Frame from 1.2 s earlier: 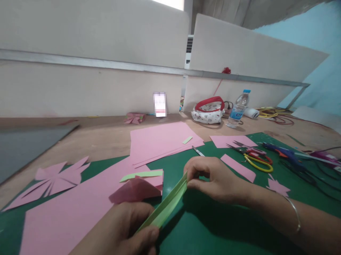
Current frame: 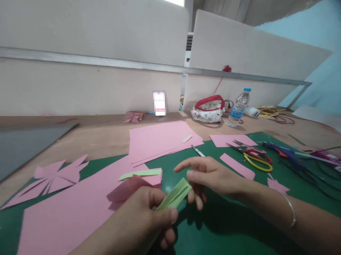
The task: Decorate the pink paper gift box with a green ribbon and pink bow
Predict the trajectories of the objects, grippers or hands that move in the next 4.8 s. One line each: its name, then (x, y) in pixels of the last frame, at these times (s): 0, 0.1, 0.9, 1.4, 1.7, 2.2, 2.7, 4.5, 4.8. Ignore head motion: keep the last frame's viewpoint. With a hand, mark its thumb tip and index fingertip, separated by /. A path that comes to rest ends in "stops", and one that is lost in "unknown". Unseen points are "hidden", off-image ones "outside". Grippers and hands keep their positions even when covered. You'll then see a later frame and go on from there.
long folded green paper strip: (169, 203) (170, 203) (174, 211) (174, 211) (176, 217) (174, 211) (182, 199) (164, 215) (166, 216)
left hand: (183, 216)/(176, 222) (184, 216)/(175, 221) (186, 231)/(180, 236) (179, 236)/(178, 241) (177, 252)/(182, 236) (176, 248)/(178, 240) (178, 234)/(176, 235) unknown
right hand: (185, 178)/(175, 174) (182, 187)/(173, 172) (187, 212)/(184, 203) (195, 192)/(193, 183) (199, 187)/(194, 179) (203, 180)/(197, 170) (208, 168)/(203, 158) (184, 198)/(190, 208) (185, 214)/(194, 222)

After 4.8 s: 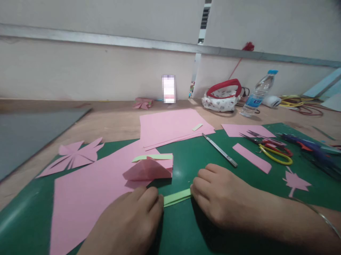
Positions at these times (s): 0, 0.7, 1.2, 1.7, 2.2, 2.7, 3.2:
left hand: (152, 211)/(159, 219) (166, 198)/(165, 209) (172, 201)/(154, 233) (177, 198)/(176, 217) (171, 196)/(175, 215) (173, 203)/(175, 199) (162, 204)/(160, 210)
right hand: (196, 198)/(205, 205) (186, 193)/(194, 193) (191, 190)/(195, 198) (191, 190)/(193, 198) (192, 189)/(193, 197) (192, 198)/(195, 205) (192, 191)/(197, 197)

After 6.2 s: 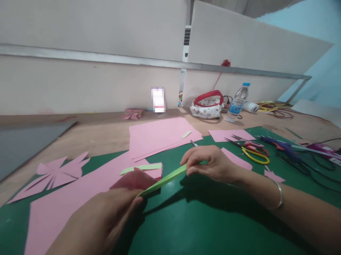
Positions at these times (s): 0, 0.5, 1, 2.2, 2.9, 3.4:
long folded green paper strip: (164, 181) (163, 180) (164, 182) (164, 198) (161, 204) (163, 212)
left hand: (148, 202)/(152, 206) (141, 206)/(149, 207) unknown
right hand: (184, 173)/(188, 175) (183, 173)/(181, 172) (181, 176)/(182, 171) (179, 183)/(176, 158) (180, 177)/(179, 164) (170, 200)/(172, 192)

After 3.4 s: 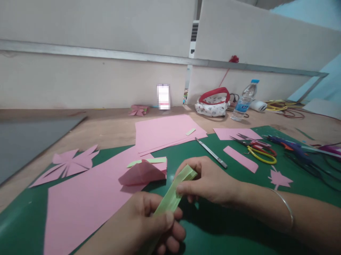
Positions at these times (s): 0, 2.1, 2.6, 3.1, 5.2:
long folded green paper strip: (168, 203) hidden hidden (176, 192) (174, 198)
blue hot glue gun: (293, 147) (293, 147) (274, 156) (237, 175) (183, 199)
right hand: (176, 192)/(177, 185) (297, 139)/(297, 143) unknown

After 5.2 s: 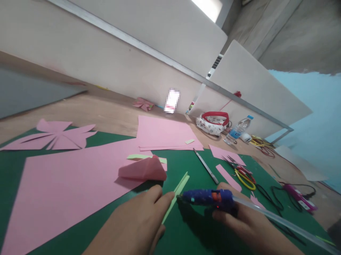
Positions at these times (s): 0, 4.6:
long folded green paper strip: (173, 202) (145, 238)
blue hot glue gun: (212, 198) (212, 208)
left hand: (159, 221)/(171, 209) (116, 252)/outside
right hand: (214, 210)/(213, 207) (211, 229)/(220, 229)

